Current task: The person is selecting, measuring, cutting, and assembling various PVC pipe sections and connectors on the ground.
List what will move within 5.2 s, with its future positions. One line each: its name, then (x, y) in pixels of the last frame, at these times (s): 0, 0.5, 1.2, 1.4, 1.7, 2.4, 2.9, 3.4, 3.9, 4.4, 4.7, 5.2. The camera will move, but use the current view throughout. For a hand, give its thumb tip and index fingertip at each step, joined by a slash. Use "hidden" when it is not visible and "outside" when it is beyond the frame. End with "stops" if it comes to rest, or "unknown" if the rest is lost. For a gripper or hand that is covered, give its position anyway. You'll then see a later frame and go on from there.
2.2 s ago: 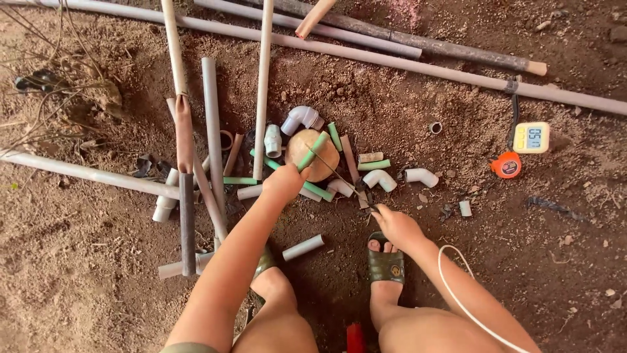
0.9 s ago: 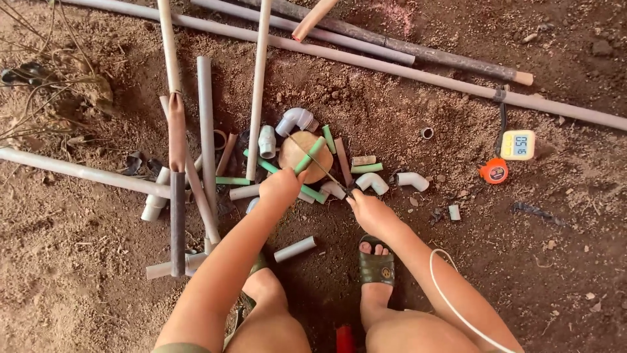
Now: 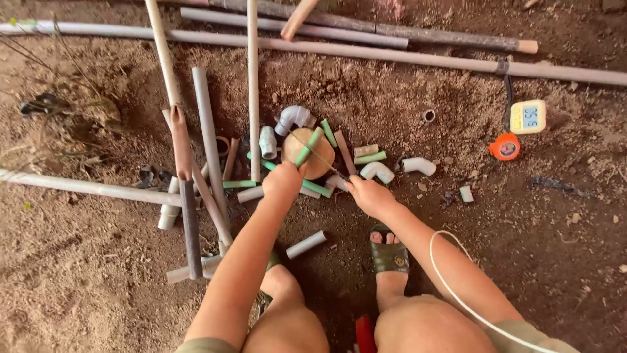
hand saw with black handle: (333, 169) (357, 165) (331, 158) (345, 168) (342, 170) (350, 175) (332, 163) (353, 176) (329, 163) (350, 171) (322, 156) (357, 179)
left hand: (300, 170)/(290, 173) (306, 161)/(292, 174) (291, 166)/(295, 155) (288, 168)/(295, 155) (294, 167)/(288, 169) (303, 171)/(295, 170) (305, 170)/(294, 170) (303, 165)/(288, 175) (292, 178)/(304, 163) (295, 177)/(302, 163) (308, 163)/(292, 179) (297, 175)/(306, 158)
right hand: (351, 183)/(353, 182) (391, 183)/(397, 181) (356, 182)/(361, 178) (370, 191)/(376, 188) (366, 195)/(373, 196) (378, 199)/(384, 195) (351, 182)/(357, 179) (380, 197)/(387, 194) (349, 180)/(353, 176) (378, 194)/(386, 191) (341, 175)/(349, 177) (386, 202)/(395, 201)

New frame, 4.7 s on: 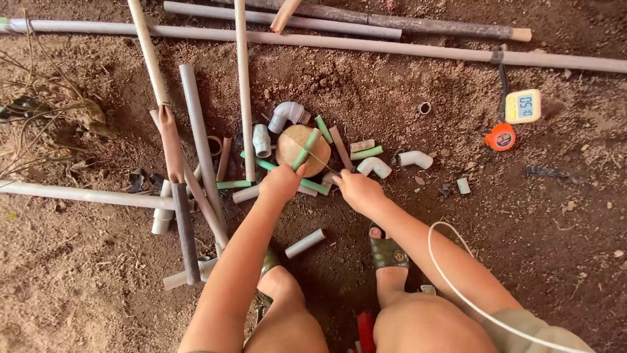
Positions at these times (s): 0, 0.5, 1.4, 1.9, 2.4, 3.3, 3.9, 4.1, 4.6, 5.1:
hand saw with black handle: (318, 160) (356, 182) (329, 165) (349, 184) (323, 166) (336, 177) (351, 182) (351, 184) (330, 170) (312, 164)
left hand: (305, 167)/(289, 184) (294, 179)/(301, 161) (305, 168)/(288, 183) (303, 166)/(287, 180) (303, 168)/(287, 184) (296, 183)/(289, 173) (298, 174)/(285, 177) (293, 178)/(290, 177) (294, 181)/(306, 171) (291, 172)/(284, 170)
right hand: (339, 178)/(347, 180) (385, 205)/(394, 202) (346, 183)/(354, 183) (372, 204)/(379, 200) (341, 183)/(348, 180) (358, 198)/(367, 194) (378, 207)/(386, 203) (379, 209)/(388, 207) (346, 187)/(354, 181) (331, 183)/(338, 184)

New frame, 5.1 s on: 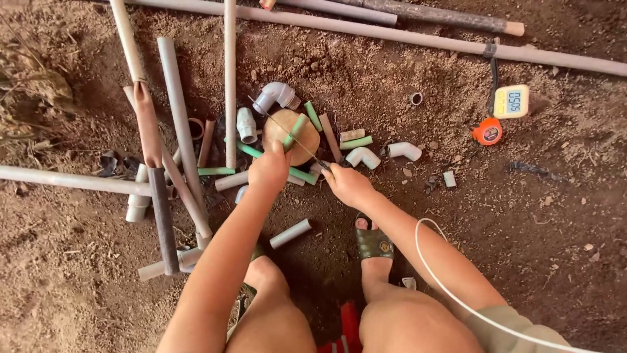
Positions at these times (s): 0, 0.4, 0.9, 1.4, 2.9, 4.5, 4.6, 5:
short green pipe: (293, 134) (288, 135) (293, 136) (290, 135) (293, 131) hidden hidden (294, 115)
hand saw with black handle: (308, 150) (340, 179) (301, 144) (330, 174) (405, 157) outside stops
left hand: (284, 158)/(277, 155) (281, 154)/(273, 154) (288, 156)/(274, 153) (285, 153)/(274, 155) (280, 156)/(276, 139) unknown
right hand: (327, 170)/(333, 171) (365, 200)/(371, 197) (332, 170)/(336, 166) (368, 195)/(376, 191) (425, 193)/(440, 188) (452, 115)/(451, 121) (431, 125)/(434, 129) (448, 137)/(447, 141)

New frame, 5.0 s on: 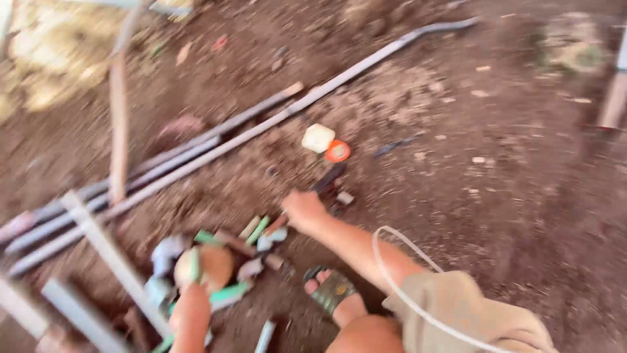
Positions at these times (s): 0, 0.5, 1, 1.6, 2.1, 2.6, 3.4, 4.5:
short green pipe: (195, 269) (183, 271) (190, 275) (193, 268) (196, 265) (186, 268) (206, 274) (209, 273)
hand saw with black handle: (315, 191) (275, 203) (200, 250) (68, 334) outside (78, 345) (104, 340) (170, 303)
left hand: (207, 290)/(206, 286) (190, 286)/(181, 303) (194, 292)/(186, 307) (196, 298)/(185, 284) (200, 292)/(191, 293) (192, 295)/(186, 294) (210, 294)/(203, 303) (211, 288)/(197, 294)
right hand: (292, 211)/(295, 213) (316, 202)/(311, 184) (310, 200)/(309, 194) (235, 260)/(242, 252) (235, 274)/(239, 267) (249, 275)/(258, 269) (259, 288)/(269, 277) (284, 280)/(288, 271)

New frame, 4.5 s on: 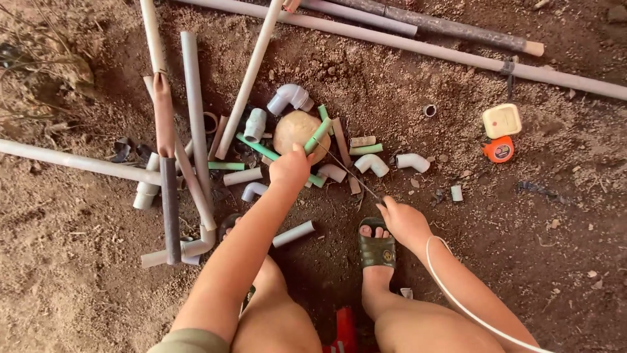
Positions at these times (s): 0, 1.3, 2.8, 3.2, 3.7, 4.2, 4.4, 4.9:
hand saw with black handle: (359, 181) (356, 180) (360, 155) (345, 158) (362, 148) (364, 124) (349, 151) (354, 154)
left hand: (310, 153)/(293, 146) (310, 153)/(294, 155) (290, 150)/(284, 151) (283, 152)/(285, 157) (283, 155)/(286, 161) stops
right hand: (381, 205)/(386, 198) (376, 207)/(380, 200) (370, 185)/(373, 181) (352, 193)/(353, 195) (354, 187)/(352, 191) (370, 166)/(370, 180) (359, 185)/(361, 192) (361, 188)/(358, 188)

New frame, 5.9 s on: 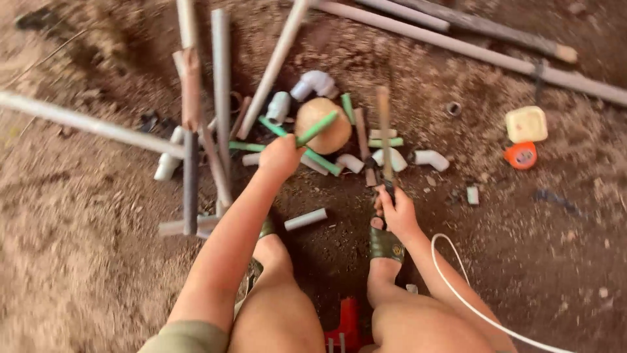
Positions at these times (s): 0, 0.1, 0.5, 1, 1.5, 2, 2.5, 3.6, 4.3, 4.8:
short green pipe: (315, 129) (310, 127) (285, 125) stops
hand saw with black handle: (387, 157) (385, 152) (420, 144) (461, 126) (441, 141) (450, 158) (440, 163) (522, 278) stops
grey pipe with elbow joint: (222, 118) (222, 118) (222, 118) (222, 118) (215, 105) (199, 122) (38, 301) outside (516, 151) (545, 141)
left hand: (302, 149)/(289, 149) (296, 153)/(286, 152) (270, 153)/(264, 147) (189, 169)/(193, 179) (191, 203)/(179, 205) (120, 192)/(117, 206) outside (390, 235)/(384, 195) (434, 230)/(361, 141) (313, 170)/(293, 141)
right hand: (382, 189)/(377, 192) (385, 188)/(379, 193) (411, 187)/(411, 191) (452, 169)/(459, 173) (449, 178)/(459, 177) (459, 191)/(464, 191) (448, 188)/(452, 182) outside (515, 162)/(523, 168) (523, 146)/(529, 147)

